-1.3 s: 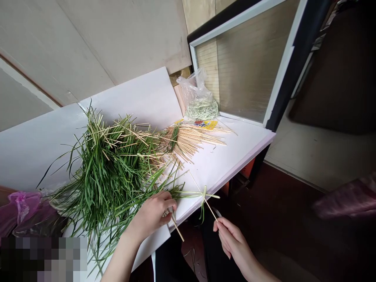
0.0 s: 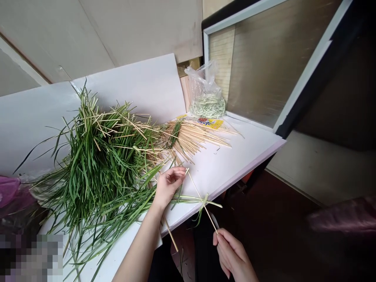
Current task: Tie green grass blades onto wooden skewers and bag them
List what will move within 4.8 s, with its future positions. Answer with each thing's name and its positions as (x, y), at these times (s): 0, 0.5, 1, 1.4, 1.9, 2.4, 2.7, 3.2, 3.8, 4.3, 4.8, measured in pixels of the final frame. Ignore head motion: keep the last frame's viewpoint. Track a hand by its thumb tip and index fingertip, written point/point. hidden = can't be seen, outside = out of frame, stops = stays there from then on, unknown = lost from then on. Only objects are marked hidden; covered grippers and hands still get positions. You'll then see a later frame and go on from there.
green grass blade: (181, 173) (181, 174) (181, 174) (181, 174) (181, 174) (180, 175) (180, 174) (181, 175) (182, 176) (187, 182) (187, 182)
left hand: (186, 177)/(186, 171) (186, 176)/(186, 170) (186, 175)/(186, 170) (186, 176)/(185, 170) (186, 175)/(185, 171) (185, 175)/(185, 171) (185, 176)/(184, 172) (186, 177)/(185, 170) (188, 177)/(189, 179) (193, 184)/(195, 183) (193, 182)/(192, 182)

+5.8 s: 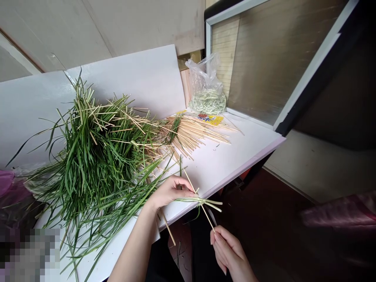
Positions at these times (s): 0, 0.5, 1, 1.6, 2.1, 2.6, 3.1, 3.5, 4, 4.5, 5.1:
green grass blade: hidden (169, 163) (182, 168) (183, 168) (184, 170) (184, 170) (184, 170) (191, 179) (195, 187) stops
left hand: (197, 196)/(195, 196) (170, 170)/(171, 171) (182, 171)/(182, 170) (183, 171)/(184, 169) (183, 173)/(184, 171) (185, 173)/(185, 172) (185, 173)/(188, 168) (191, 181)/(195, 179) (196, 190)/(202, 189) (175, 179)/(171, 176) (183, 172)/(183, 167)

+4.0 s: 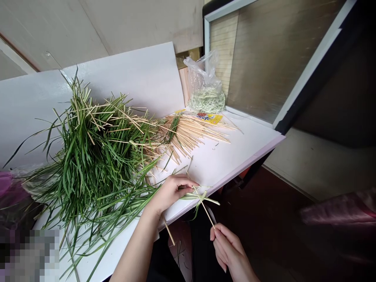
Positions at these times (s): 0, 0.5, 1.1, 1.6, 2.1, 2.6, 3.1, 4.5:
green grass blade: hidden (173, 174) (176, 169) (176, 166) (175, 169) (173, 166) (180, 166) (184, 167)
left hand: (195, 190)/(201, 189) (174, 179)/(170, 176) (182, 172)/(182, 167) (180, 168)/(180, 168) (178, 174)/(177, 167) (174, 168)/(176, 165) (182, 169)/(182, 165) (185, 171)/(187, 170)

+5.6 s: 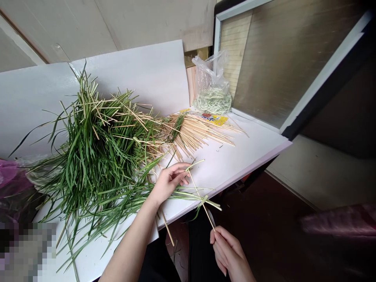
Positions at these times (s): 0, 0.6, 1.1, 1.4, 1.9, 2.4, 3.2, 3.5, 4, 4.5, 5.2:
green grass blade: (189, 168) (196, 179) (197, 184) stops
green grass blade: hidden hidden hidden (180, 175) (178, 166) (172, 160) (185, 168) stops
left hand: (189, 174)/(191, 167) (196, 184)/(202, 181) (179, 167)/(181, 164) (181, 176)/(182, 176) (182, 168)/(179, 167) (177, 162)/(177, 163) (187, 171)/(184, 171) (187, 171)/(186, 171) stops

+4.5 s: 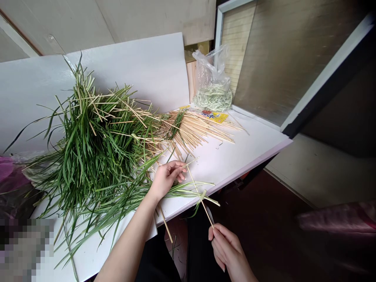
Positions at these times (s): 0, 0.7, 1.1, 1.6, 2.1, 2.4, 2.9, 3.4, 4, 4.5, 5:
wooden skewer threaded with grass: (201, 199) (201, 199) (201, 199) (201, 199) (201, 199) (202, 198) (203, 198) (200, 194) hidden hidden (73, 77)
green grass blade: (184, 166) (184, 166) (184, 166) (185, 166) (186, 168) (192, 176) (193, 177) (187, 171) hidden hidden hidden
left hand: (186, 167)/(186, 167) (186, 167)/(186, 168) (187, 168)/(187, 169) (185, 168)/(187, 170) (187, 170)/(187, 172) (191, 178)/(192, 181) (193, 179)/(193, 182) (114, 137)/(128, 143) unknown
right hand: (214, 225)/(210, 242) (214, 225)/(210, 242) (214, 226)/(210, 242) (214, 226)/(210, 242) (214, 226)/(210, 243) (215, 224)/(210, 241) (216, 224)/(211, 240) (222, 230)/(214, 241) unknown

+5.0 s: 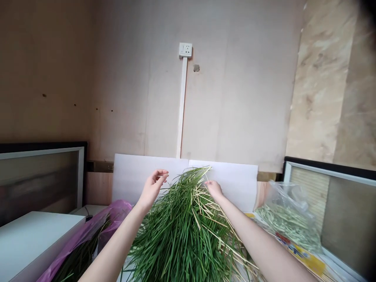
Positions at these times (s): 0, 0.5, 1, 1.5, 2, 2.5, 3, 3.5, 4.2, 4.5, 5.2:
left hand: (169, 174)/(168, 174) (175, 191)/(174, 191) unknown
right hand: (202, 182)/(204, 182) (218, 184)/(220, 179) (285, 273)/(288, 272) (291, 274)/(297, 276) outside outside outside outside outside outside outside

